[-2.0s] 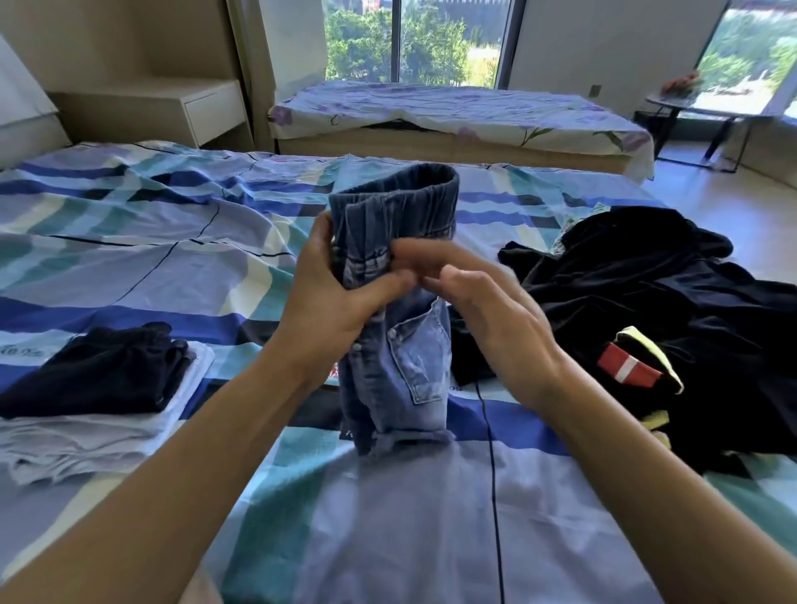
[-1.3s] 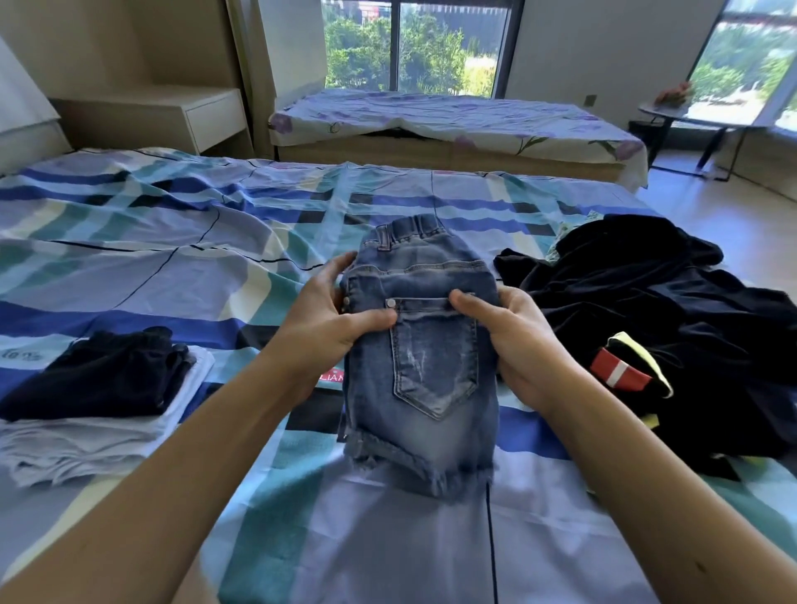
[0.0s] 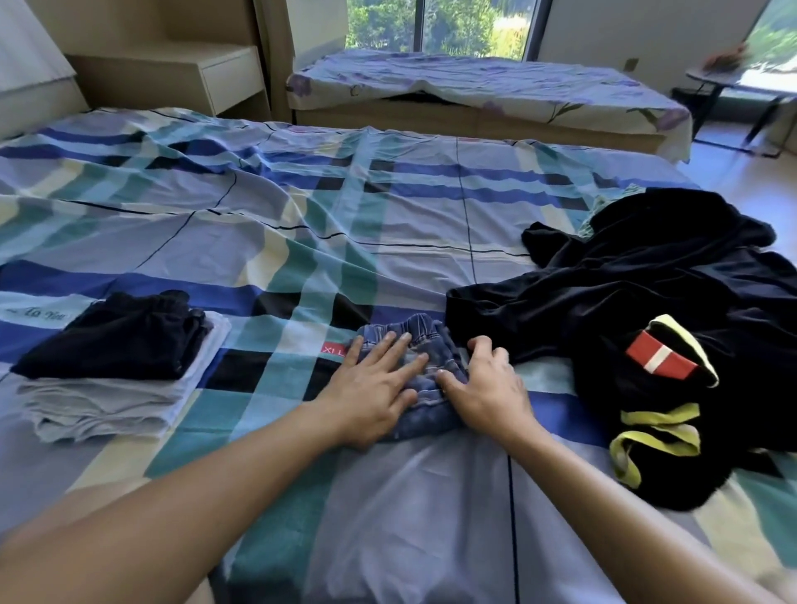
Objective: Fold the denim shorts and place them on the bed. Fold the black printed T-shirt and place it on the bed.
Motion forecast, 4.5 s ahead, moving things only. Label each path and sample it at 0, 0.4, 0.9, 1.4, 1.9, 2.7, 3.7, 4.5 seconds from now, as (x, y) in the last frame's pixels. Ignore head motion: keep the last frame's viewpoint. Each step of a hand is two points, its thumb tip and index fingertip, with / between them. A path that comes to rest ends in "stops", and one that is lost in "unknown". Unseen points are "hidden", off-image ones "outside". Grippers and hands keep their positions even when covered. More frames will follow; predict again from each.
blue denim shorts: (417, 376) (382, 374) (88, 314) (57, 336) (55, 352) hidden (226, 284) (226, 284)
black printed T-shirt with yellow trim: (654, 374) (654, 374) (654, 374) (654, 374) (654, 374) (654, 374) (547, 387) (512, 353)
left hand: (417, 385)/(427, 347) (384, 360)/(335, 356) (175, 270)/(174, 269) (77, 301)/(83, 276) (101, 350)/(123, 304) (500, 297)/(495, 285) (493, 378)/(495, 346) (295, 262)/(283, 270)
right hand: (437, 369)/(469, 346) (415, 355)/(431, 329) (257, 302)/(292, 229) (165, 312)/(223, 256) (122, 343)/(143, 296) (574, 310)/(615, 254) (495, 403)/(491, 339) (771, 337)/(758, 316)

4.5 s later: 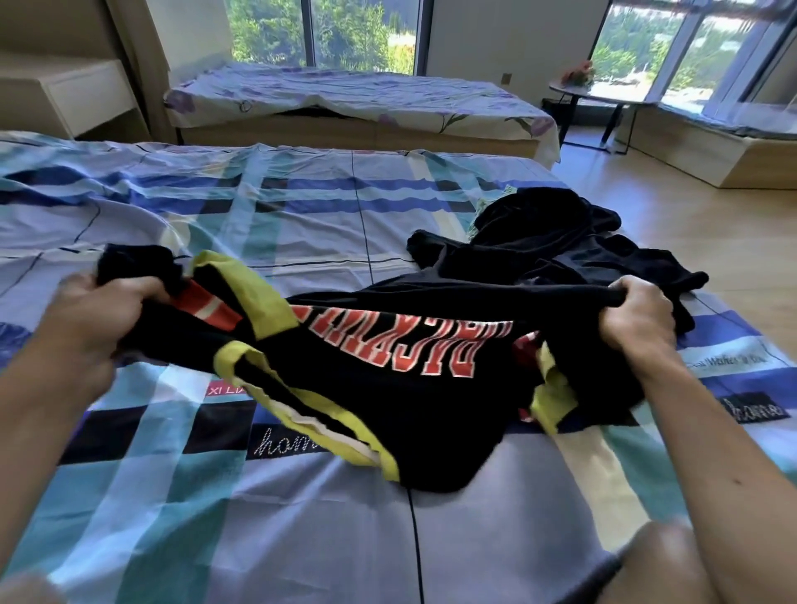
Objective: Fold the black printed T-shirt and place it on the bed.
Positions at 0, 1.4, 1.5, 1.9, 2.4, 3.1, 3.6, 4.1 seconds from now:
black printed T-shirt with yellow trim: (398, 361) (337, 344) (337, 344) (343, 361) (295, 380) (338, 380) (328, 373) (330, 360)
plain black garment: (610, 274) (610, 274) (610, 274) (610, 274) (610, 274) (593, 329) (623, 310) (623, 310)
left hand: (155, 301)/(144, 311) (195, 318)/(230, 287) (198, 312)/(239, 291) (288, 325)/(251, 230) (167, 310)/(203, 254) (218, 337)/(283, 284) (238, 321)/(248, 232) (200, 313)/(211, 284)
right hand: (611, 310)/(601, 293) (578, 277)/(604, 246) (500, 274)/(519, 211) (302, 336)/(291, 325) (380, 302)/(382, 258) (537, 294)/(534, 292) (476, 288)/(479, 219) (419, 265)/(419, 267)

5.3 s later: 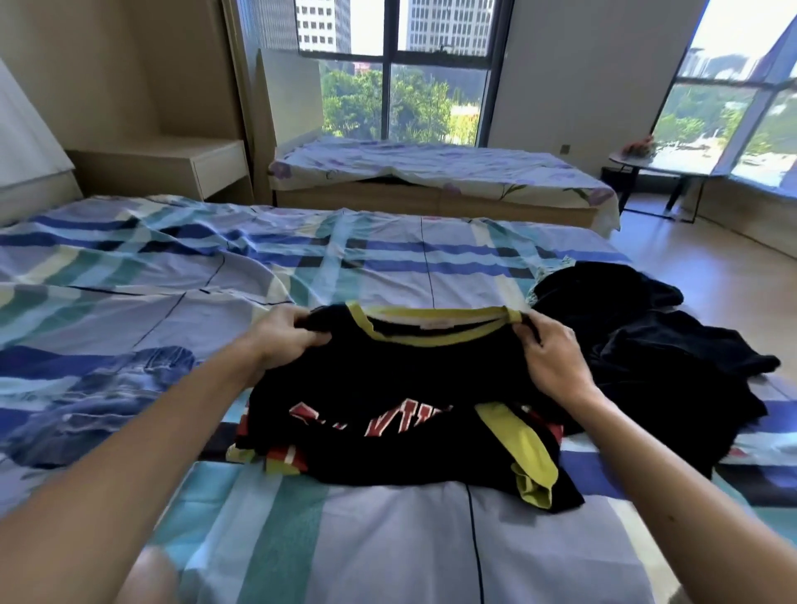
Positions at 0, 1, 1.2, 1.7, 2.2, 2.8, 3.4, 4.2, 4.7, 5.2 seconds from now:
black printed T-shirt with yellow trim: (405, 405) outside outside (441, 228) (376, 393) (390, 409) (387, 405) (384, 407) (405, 415) (387, 423)

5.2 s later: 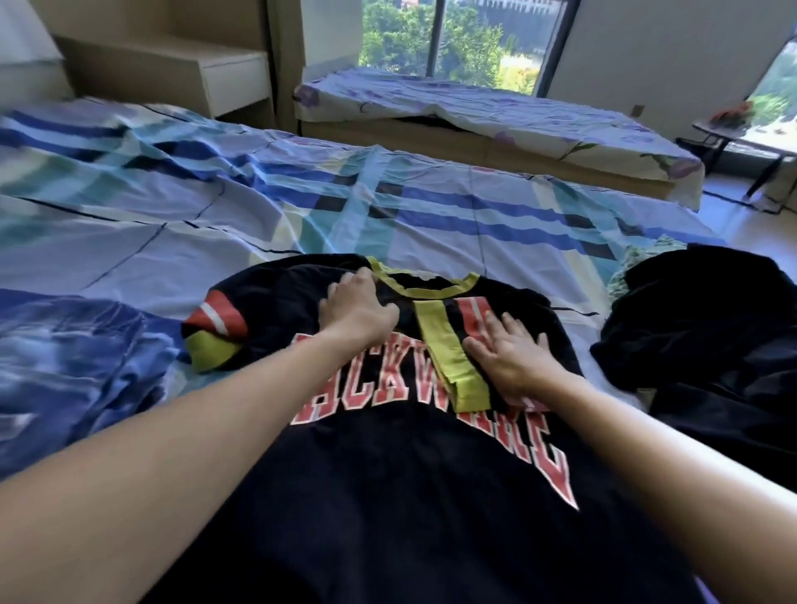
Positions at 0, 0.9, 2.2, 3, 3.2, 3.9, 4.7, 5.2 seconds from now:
black printed T-shirt with yellow trim: (411, 436) (399, 421) (404, 426) (410, 429) (420, 417) (419, 445) (421, 543) (400, 482)
left hand: (392, 305)/(373, 282) (234, 237)/(210, 221) (369, 352)/(355, 303) (368, 304)/(350, 253) (370, 277)/(361, 256) (333, 242)/(345, 242) (237, 599)/(208, 540) (329, 320)/(287, 336)
right hand: (467, 336)/(488, 307) (311, 333)/(339, 306) (409, 335)/(435, 311) (498, 328)/(507, 281) (505, 309)/(511, 294) (559, 297)/(562, 284) outside (559, 393)/(586, 390)

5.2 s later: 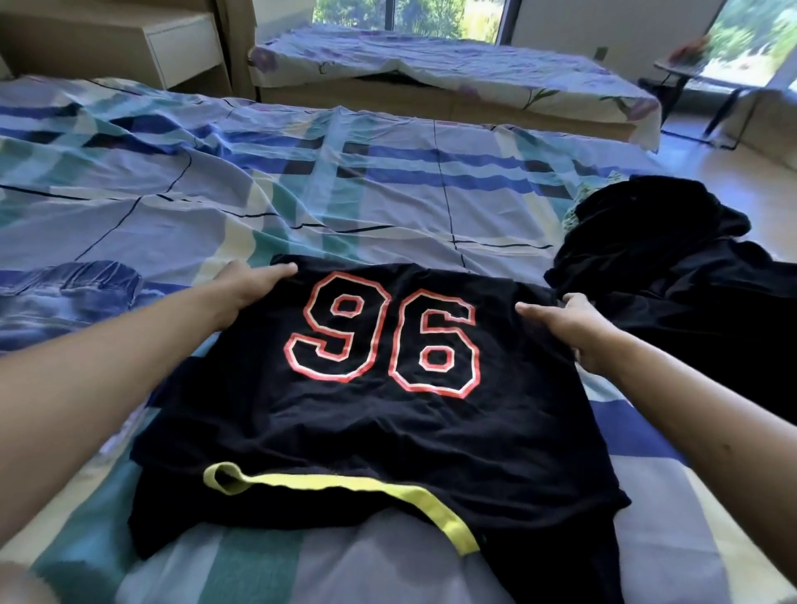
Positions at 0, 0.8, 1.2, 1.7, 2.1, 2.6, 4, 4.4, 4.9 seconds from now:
black printed T-shirt with yellow trim: (386, 399) (395, 338) (398, 339) (397, 353) (402, 380) (395, 364) (410, 384) (400, 389) (389, 392)
left hand: (308, 266)/(272, 289) (356, 515)/(362, 442) (311, 405)/(349, 392) (282, 463)/(312, 418) (125, 496)/(194, 513) (259, 384)/(319, 330) (339, 448)/(338, 432) (362, 338)/(345, 337) (312, 263)/(316, 242)
right hand: (513, 310)/(539, 308) (499, 510)/(500, 444) (576, 423)/(537, 393) (621, 492)/(582, 455) (692, 559)/(654, 533) (519, 404)/(473, 347) (578, 555)/(578, 501) (483, 324)/(492, 288) (510, 287)/(508, 252)

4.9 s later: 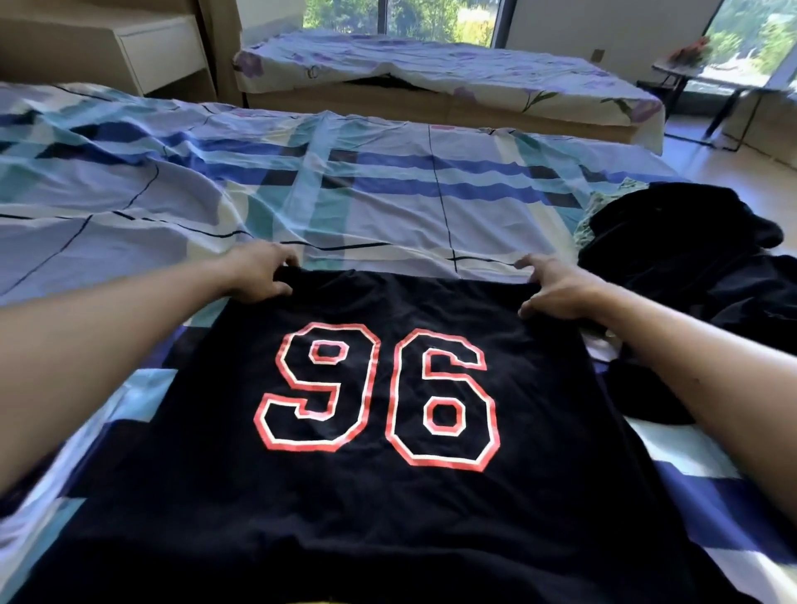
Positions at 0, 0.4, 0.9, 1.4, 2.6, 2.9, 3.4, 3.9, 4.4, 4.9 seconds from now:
black printed T-shirt with yellow trim: (380, 442) (393, 420) (405, 532) (410, 541) (434, 498) (417, 507) (393, 506) (384, 559) (304, 519) (260, 517)
left hand: (288, 290)/(293, 265) (255, 237)/(245, 227) (71, 507)/(110, 509) (149, 442)/(148, 448) (222, 359)/(223, 334) (413, 546)/(403, 413) outside/(550, 559) (554, 449)/(536, 432) (314, 479)/(306, 408) (228, 466)/(269, 366)
right hand: (520, 315)/(516, 273) (559, 271)/(586, 270) (716, 554)/(715, 527) (623, 499)/(666, 503) (642, 384)/(656, 383) (534, 502)/(522, 398) (638, 501)/(627, 471) (643, 419)/(603, 378) (455, 438)/(386, 390) (321, 498)/(334, 440)

